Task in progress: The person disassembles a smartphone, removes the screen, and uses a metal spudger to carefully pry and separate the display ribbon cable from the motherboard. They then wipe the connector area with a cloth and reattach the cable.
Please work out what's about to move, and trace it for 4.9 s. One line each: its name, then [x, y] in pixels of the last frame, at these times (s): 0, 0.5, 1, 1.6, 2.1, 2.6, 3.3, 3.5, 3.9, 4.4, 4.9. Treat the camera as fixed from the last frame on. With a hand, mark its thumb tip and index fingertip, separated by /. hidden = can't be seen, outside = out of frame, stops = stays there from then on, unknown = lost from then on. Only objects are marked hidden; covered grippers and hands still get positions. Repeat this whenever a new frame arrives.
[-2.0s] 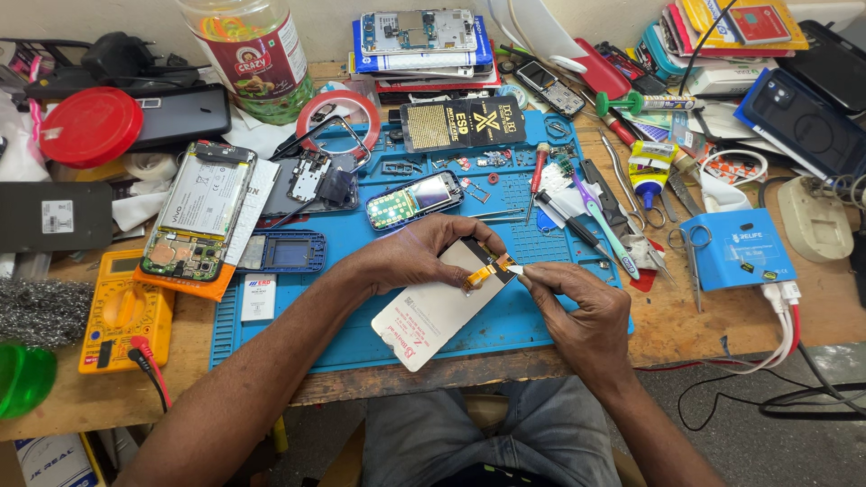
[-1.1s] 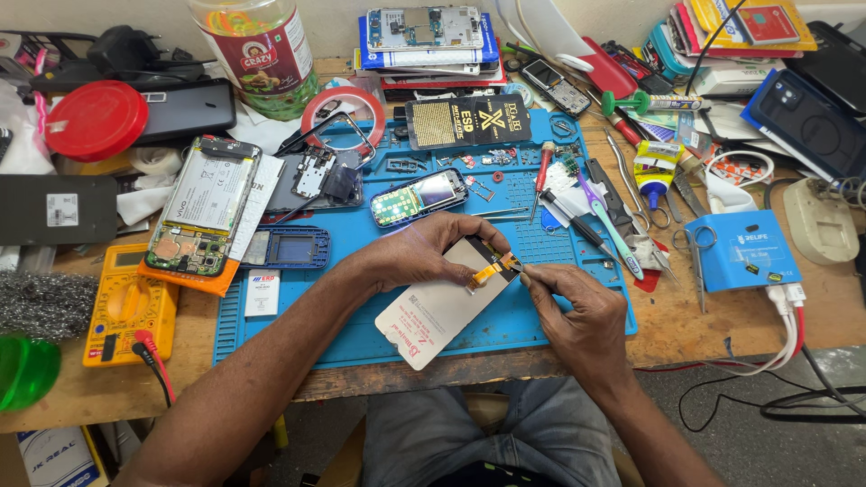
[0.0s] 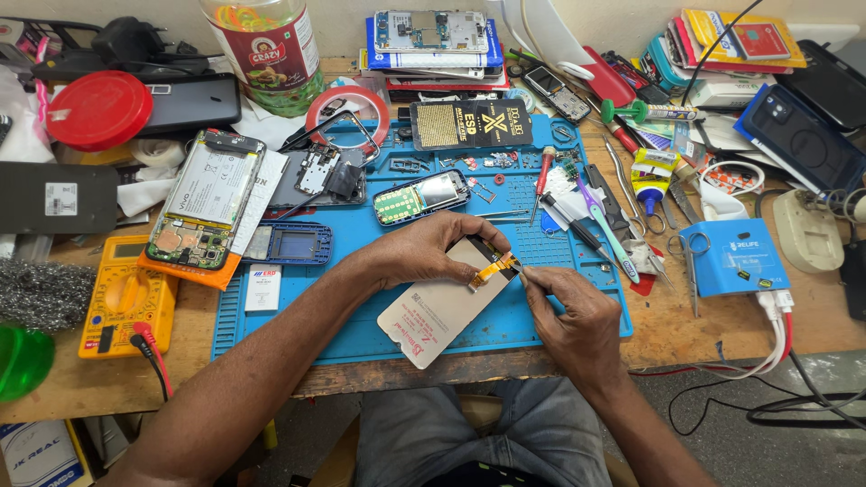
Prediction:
phone display panel with orange ribbon cable: [445, 303] [447, 304] [449, 302] [450, 301] [452, 299] [465, 274] [457, 220] [456, 222] [457, 231] [436, 272] [425, 285]
small metal blade: [521, 269] [529, 250] hidden hidden hidden hidden hidden hidden hidden hidden [524, 243]
left hand: [482, 289]/[508, 252] [482, 288]/[507, 254] [478, 282]/[507, 252] [480, 283]/[509, 253] [481, 289]/[514, 244] [495, 253]/[509, 202] [474, 188]/[461, 142] [474, 190]/[460, 146] [472, 198]/[460, 155] [474, 243]/[480, 195] [463, 260]/[474, 230]
right hand: [530, 282]/[529, 269] [537, 275]/[526, 252] [520, 273]/[516, 258] [519, 269]/[520, 259] [551, 254]/[549, 254] [563, 311]/[546, 287] [484, 155]/[481, 158] [483, 162]/[480, 159] [484, 174]/[479, 169] [533, 163]/[535, 141] [628, 223]/[625, 208]

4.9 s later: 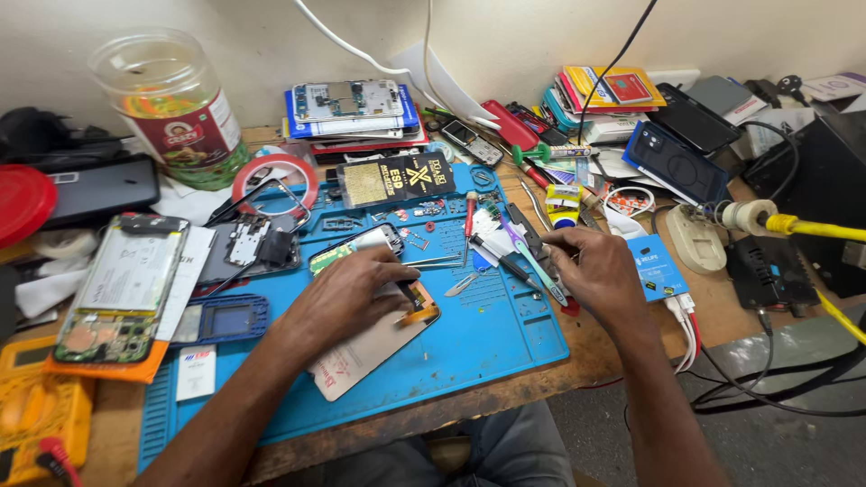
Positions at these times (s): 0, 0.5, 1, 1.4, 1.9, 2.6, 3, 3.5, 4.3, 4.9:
white cloth: [492, 237] [492, 237] [508, 215] [449, 309] [182, 262] [379, 154] [476, 236] [85, 379] outside [167, 416]
small silver shield plate: hidden hidden hidden [396, 310] [103, 268] [212, 272] [245, 301] stops
left hand: [407, 306]/[414, 276] [364, 291]/[359, 261] [357, 440]/[351, 411] [436, 291]/[434, 260] [185, 291]/[154, 269] [196, 261]/[199, 250] [236, 267]/[237, 243] outside outside outside
right hand: [550, 251]/[546, 238] [556, 253]/[554, 228] [530, 201]/[529, 191] [474, 271]/[463, 254] [183, 244]/[175, 240] [407, 122]/[399, 123] [488, 205]/[484, 205] [84, 355]/[74, 327] outside [192, 404]/[178, 396]

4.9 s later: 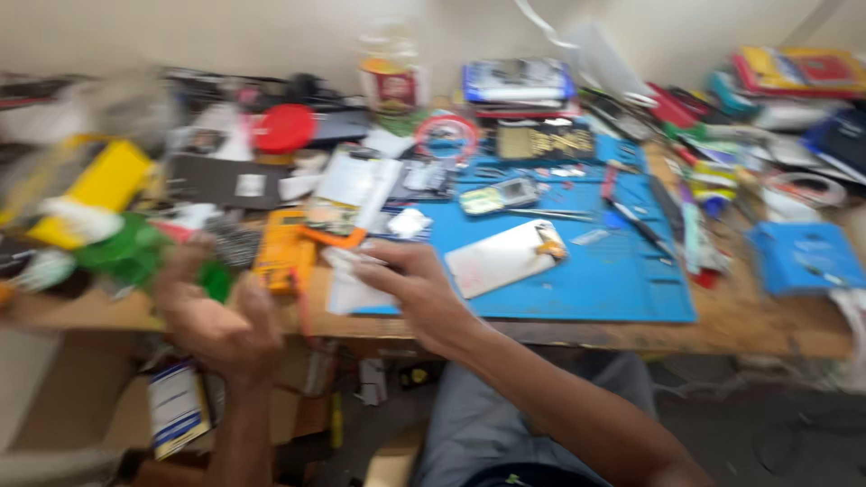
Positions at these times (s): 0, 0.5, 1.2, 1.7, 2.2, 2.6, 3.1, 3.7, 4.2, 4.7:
white cloth: [352, 280] [585, 258] [559, 257] [562, 258] [565, 257] [566, 260] [587, 252] [564, 261] [577, 272] [631, 268]
left hand: [259, 275]/[197, 253] [532, 292]/[533, 260] [527, 286]/[526, 257] [525, 286]/[525, 256] [525, 283]/[526, 254] [526, 284]/[525, 254] [526, 283]/[525, 254] [526, 285]/[528, 255] [527, 285]/[523, 259] [519, 286]/[523, 230]
right hand: [369, 275]/[358, 272] [595, 267]/[582, 247] [579, 283]/[556, 252] [579, 281]/[552, 252] [579, 278]/[552, 248] [579, 281]/[553, 250] [598, 270]/[577, 246] [577, 281]/[555, 253] [591, 283]/[571, 261] [614, 270]/[604, 231]

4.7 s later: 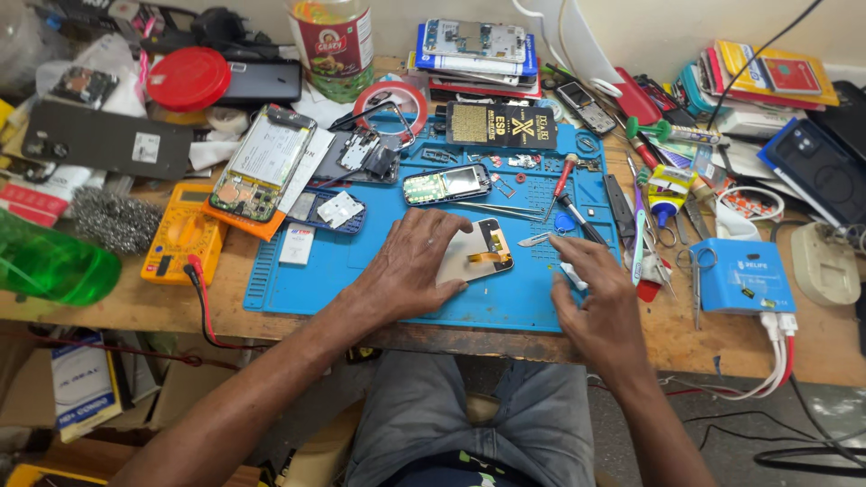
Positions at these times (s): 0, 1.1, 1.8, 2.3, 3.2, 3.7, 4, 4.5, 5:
phone display panel with orange ribbon cable: [456, 257] [499, 206] [493, 218] [493, 220] [491, 219] [491, 219] [492, 221] stops
left hand: [459, 288]/[468, 229] [519, 160]/[518, 159] [514, 172]/[510, 172] stops
right hand: [558, 278]/[552, 237] [535, 162]/[524, 157] [529, 173]/[516, 175] stops

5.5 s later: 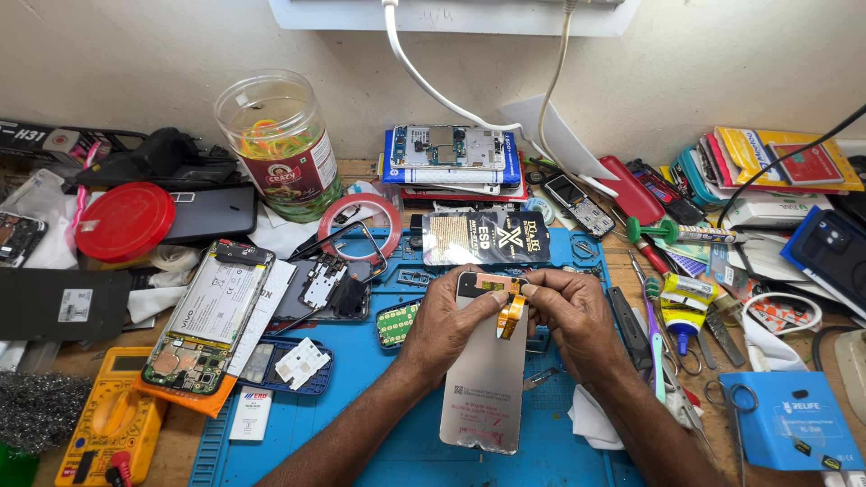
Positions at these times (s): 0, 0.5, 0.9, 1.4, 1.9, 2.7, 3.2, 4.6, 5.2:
phone display panel with orange ribbon cable: [486, 361] [487, 362] [490, 353] [513, 309] [427, 279] [473, 348] [474, 344] [494, 384] [444, 422]
left hand: [501, 297]/[500, 296] [501, 296]/[504, 290] [508, 302]/[508, 298] [519, 326]/[516, 306] [399, 255]/[372, 177] [498, 428]/[499, 278] [486, 426]/[495, 279] [467, 265]/[544, 312] [523, 408]/[498, 383]
right hand: [529, 292]/[512, 297] [536, 293]/[522, 300] [543, 299]/[526, 299] [542, 320]/[540, 303] [560, 279]/[559, 266] [552, 328]/[579, 329] [542, 279]/[543, 272] [529, 311]/[521, 292] [595, 264]/[593, 250]

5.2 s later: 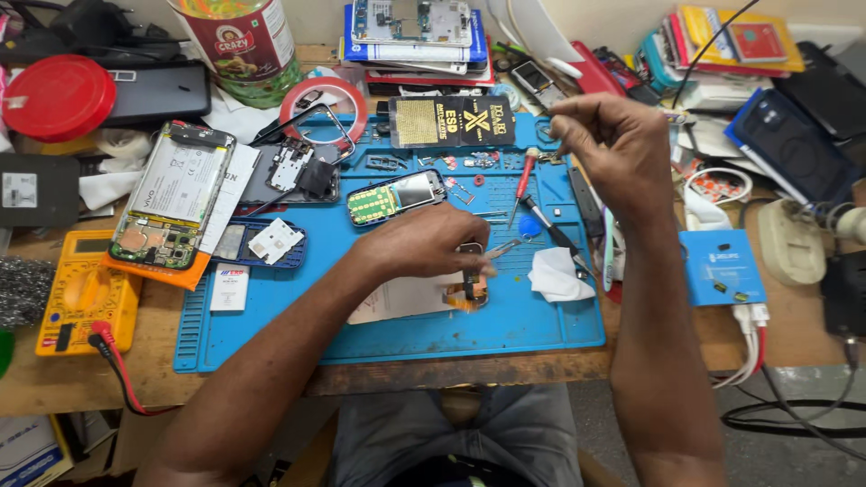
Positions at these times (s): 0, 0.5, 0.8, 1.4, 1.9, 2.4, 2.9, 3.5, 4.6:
small metal blade: [503, 249] [493, 252] [494, 248] [492, 273] [490, 295] stops
left hand: [487, 271]/[465, 255] [442, 308]/[456, 247] [441, 312]/[463, 267] [439, 317]/[468, 299] stops
right hand: [554, 127]/[552, 114] [526, 263]/[502, 244] [522, 258]/[502, 240] [527, 302]/[519, 287] [518, 314]/[504, 297] [510, 320]/[498, 299] [505, 319]/[497, 301] [502, 316]/[496, 299] [505, 317]/[495, 294]

